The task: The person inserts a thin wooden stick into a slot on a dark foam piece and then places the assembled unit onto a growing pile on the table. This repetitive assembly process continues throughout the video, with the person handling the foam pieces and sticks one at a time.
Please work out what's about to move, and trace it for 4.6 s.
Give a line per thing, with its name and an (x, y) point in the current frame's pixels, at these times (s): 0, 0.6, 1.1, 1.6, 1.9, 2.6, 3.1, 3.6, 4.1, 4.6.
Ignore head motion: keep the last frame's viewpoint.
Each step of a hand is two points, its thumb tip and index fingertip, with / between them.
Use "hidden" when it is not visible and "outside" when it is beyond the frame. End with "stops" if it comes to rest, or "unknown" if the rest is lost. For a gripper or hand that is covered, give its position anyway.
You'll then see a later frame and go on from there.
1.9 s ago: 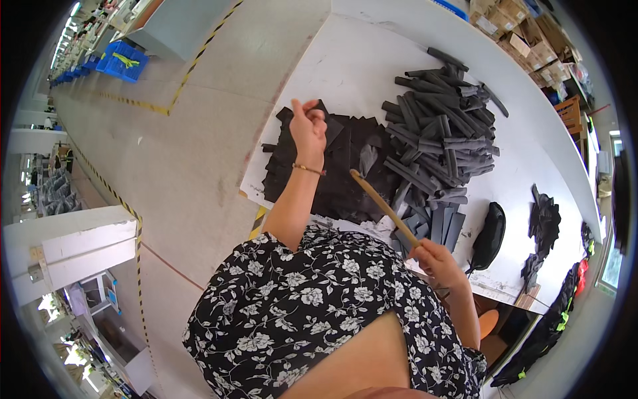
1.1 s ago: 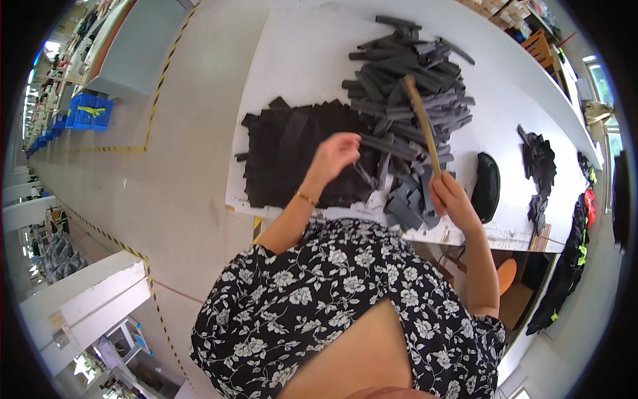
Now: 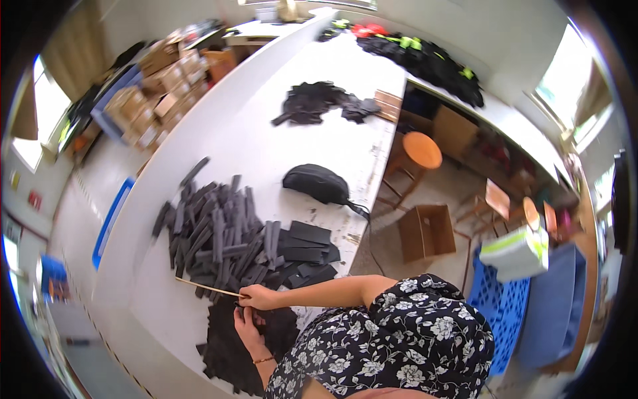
thin wooden stick: (211, 288) (267, 146) (243, 203) (271, 170) (285, 166) (227, 205) (216, 219) (282, 303) (285, 310) (262, 335)
dark gray fabric sleeve: (253, 313) (267, 232) (280, 246) (299, 240) (295, 249) (258, 273) hidden hidden hidden hidden
left hand: (249, 307)/(249, 304) (286, 294)/(296, 303) (258, 232)/(266, 230) (288, 223)/(293, 227) (284, 230)/(290, 237) (279, 298)/(284, 304) (271, 341)/(263, 341) (278, 337)/(274, 338) (280, 326)/(277, 327) (255, 346)/(257, 335)
right hand: (242, 301)/(245, 302) (264, 192)/(264, 196) (274, 233)/(278, 235) (288, 208)/(292, 212) (292, 214)/(295, 211) (248, 238)/(250, 236) (241, 232)/(242, 227) (296, 280)/(291, 278) (293, 300)/(283, 299) (295, 320)/(285, 320)

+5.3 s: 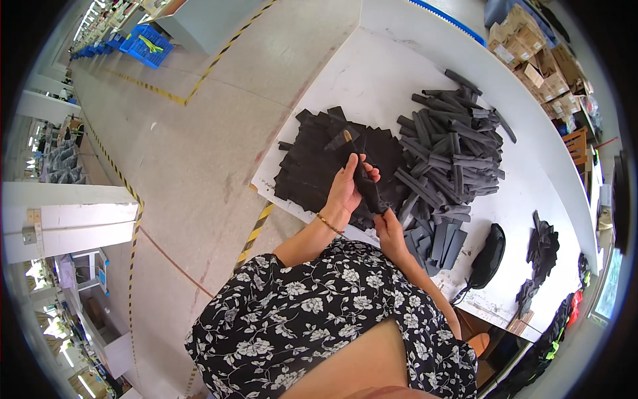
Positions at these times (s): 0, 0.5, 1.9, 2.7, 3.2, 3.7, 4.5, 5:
thin wooden stick: (365, 175) (360, 196) (439, 121) (426, 113) (423, 121) (527, 129) (393, 196) (359, 164)
dark gray fabric sleeve: (367, 184) (352, 184) (411, 170) (406, 169) (399, 172) (469, 127) stops
left hand: (351, 154)/(362, 157) (337, 137)/(344, 145) (408, 177)/(406, 183) (405, 151)/(406, 158) (392, 148)/(395, 168) (368, 204)/(366, 198) (363, 175)/(365, 173) (356, 156)/(365, 157)
right hand: (376, 219)/(378, 218) (375, 228)/(371, 226) (427, 159)/(426, 159) (417, 161)/(418, 167) (406, 169)/(407, 177) (506, 150)/(502, 151) (419, 215)/(417, 206) (380, 200)/(378, 190)

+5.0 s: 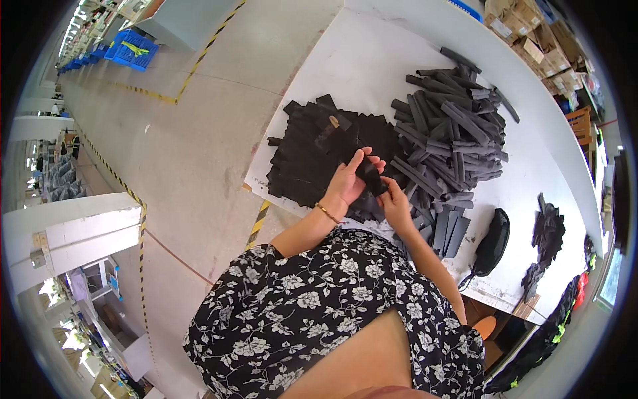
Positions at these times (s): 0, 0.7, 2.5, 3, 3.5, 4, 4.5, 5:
thin wooden stick: (359, 156) (377, 225) (464, 96) (408, 169) (408, 196) (365, 170) (370, 194) (411, 115)
dark gray fabric sleeve: (365, 168) (329, 144) (429, 162) (465, 123) stops
dark gray fabric sleeve: hidden hidden hidden hidden (370, 174) (372, 180) (348, 163) (384, 161)
left hand: (356, 149)/(365, 149) (297, 113)/(307, 117) (384, 150)/(387, 151) (361, 188)/(360, 182) (368, 177)/(369, 172) (363, 148)/(370, 147) (339, 125)/(344, 133) (352, 121)/(364, 127)
right hand: (382, 190)/(380, 180) (408, 253)/(400, 258) (457, 135)/(454, 139) (436, 202)/(433, 198) (439, 218)/(437, 214) (390, 202)/(384, 194) (389, 227)/(388, 228) (395, 164)/(398, 166)

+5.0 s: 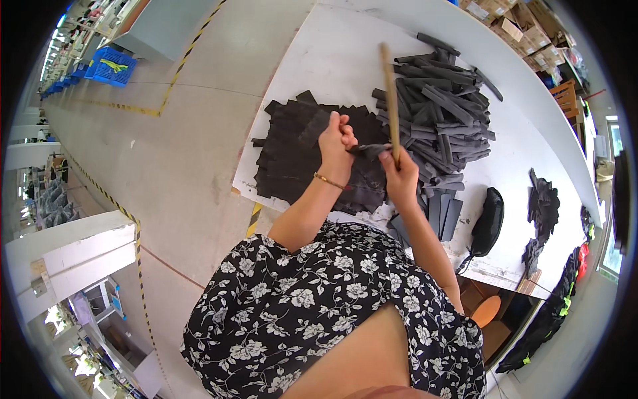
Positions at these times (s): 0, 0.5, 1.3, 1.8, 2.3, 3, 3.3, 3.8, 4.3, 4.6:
thin wooden stick: (392, 102) (486, 80) (372, 127) (407, 114) (399, 139) (343, 139) (352, 161) (379, 189) (369, 106) (477, 91)
dark gray fabric sleeve: (369, 152) (426, 125) (373, 152) hidden hidden hidden hidden hidden hidden hidden
dark gray fabric sleeve: (316, 128) (316, 128) (316, 128) (323, 124) (352, 129) (350, 151) (343, 150) (322, 141) (380, 155) (433, 155)
left hand: (333, 114)/(346, 119) (395, 199)/(390, 213) (358, 117)/(363, 137) (330, 126)/(328, 124) (349, 137)/(347, 131) (338, 131)/(351, 132) (330, 119)/(338, 124) (304, 107)/(314, 113) (376, 128)/(381, 127) (406, 176)/(403, 191)
right hand: (380, 153)/(384, 156) (453, 100)/(445, 107) (387, 149)/(392, 157) (444, 140)/(443, 132) (446, 152)/(441, 143) (370, 177)/(370, 164) (369, 195)/(369, 188) (401, 234)/(407, 230) (390, 155)/(394, 151) (458, 129)/(455, 133)

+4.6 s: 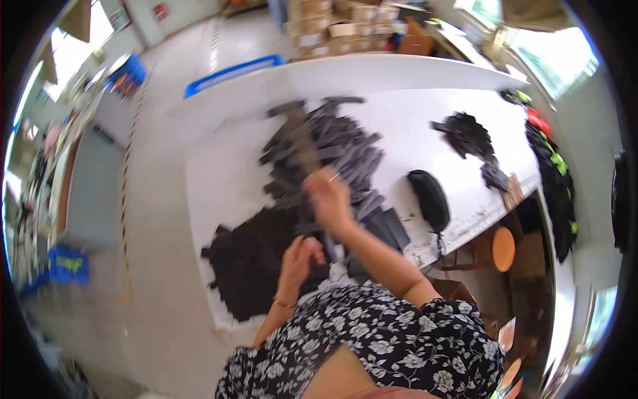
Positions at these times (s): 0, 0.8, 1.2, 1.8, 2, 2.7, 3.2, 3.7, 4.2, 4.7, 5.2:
thin wooden stick: (302, 140) (269, 158) (344, 99) (287, 239) (284, 239) (287, 233) (286, 234) (273, 240) (285, 266) (293, 255) (251, 215)
dark gray fabric sleeve: (307, 217) (288, 225) (314, 152) (305, 165) stops
dark gray fabric sleeve: hidden hidden (225, 237) (225, 234) (224, 237) (244, 235) (247, 235) (253, 243) (251, 261) (258, 246) (272, 249)
left hand: (313, 241)/(320, 252) (278, 211)/(290, 218) (285, 257)/(287, 261) (244, 237)/(243, 236) (245, 236)/(243, 235) (245, 234)/(243, 234) (246, 235)/(244, 234) (243, 242)/(238, 239) (228, 243)/(239, 240) (251, 229)/(262, 231) (239, 224)/(249, 226)
right hand: (311, 181)/(312, 186) (288, 201)/(290, 206) (339, 121)/(343, 124) (321, 239)/(318, 236) (316, 239)/(314, 237) (322, 235)/(319, 234) (320, 238)/(317, 235) (302, 251)/(297, 249) (313, 276)/(315, 277) (320, 269)/(324, 273) (288, 249)/(288, 243)

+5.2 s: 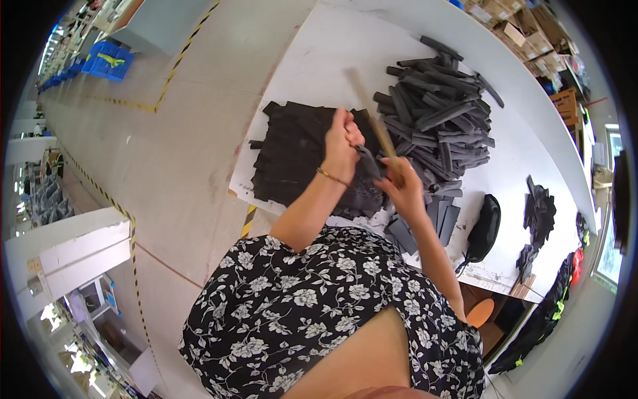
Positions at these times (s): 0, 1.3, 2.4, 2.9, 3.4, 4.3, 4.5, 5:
thin wooden stick: (371, 115) (523, 91) (423, 149) (411, 160) (398, 161) (353, 170) (362, 202) (408, 95)
dark gray fabric sleeve: (368, 163) (453, 87) hidden hidden hidden hidden hidden hidden
dark gray fabric sleeve: hidden hidden (361, 138) (350, 141) (366, 151) (343, 155) (325, 154) (376, 150)
left hand: (340, 110)/(349, 119) (375, 196)/(374, 200) (346, 140)/(345, 136) (338, 139)/(337, 133) (358, 151)/(359, 146) (327, 116)/(336, 125) (293, 105)/(306, 114) (364, 115)/(369, 119)
right hand: (380, 174)/(384, 168) (496, 101)/(495, 100) (462, 178)/(459, 171) (459, 182)/(454, 173) (433, 180)/(430, 165) (371, 203)/(368, 200) (394, 238)/(388, 242) (388, 146)/(385, 144)

